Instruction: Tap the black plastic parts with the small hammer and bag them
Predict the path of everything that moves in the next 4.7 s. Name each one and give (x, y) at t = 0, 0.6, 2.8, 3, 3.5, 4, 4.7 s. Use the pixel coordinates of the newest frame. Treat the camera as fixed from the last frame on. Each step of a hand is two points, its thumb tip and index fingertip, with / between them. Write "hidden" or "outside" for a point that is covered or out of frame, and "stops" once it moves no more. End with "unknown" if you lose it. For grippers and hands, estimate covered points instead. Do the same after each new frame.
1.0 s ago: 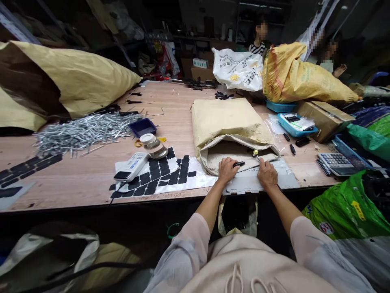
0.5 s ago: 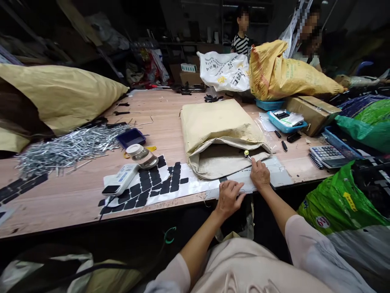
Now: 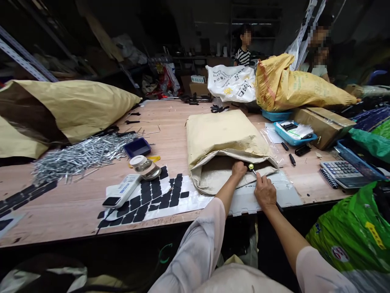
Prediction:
left hand: (244, 168)/(244, 168) (236, 182)/(237, 179) (219, 161)/(220, 159) (219, 160)/(218, 159) (237, 185)/(236, 179) stops

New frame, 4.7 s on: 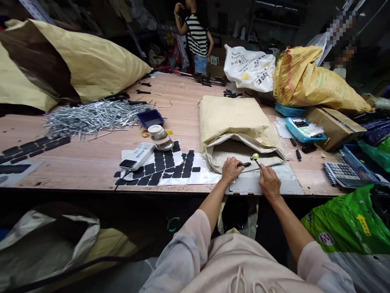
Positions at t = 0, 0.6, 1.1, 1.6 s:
black plastic part: (244, 164) (247, 190) hidden hidden
left hand: (243, 167)/(243, 165) (247, 192)/(246, 187) unknown

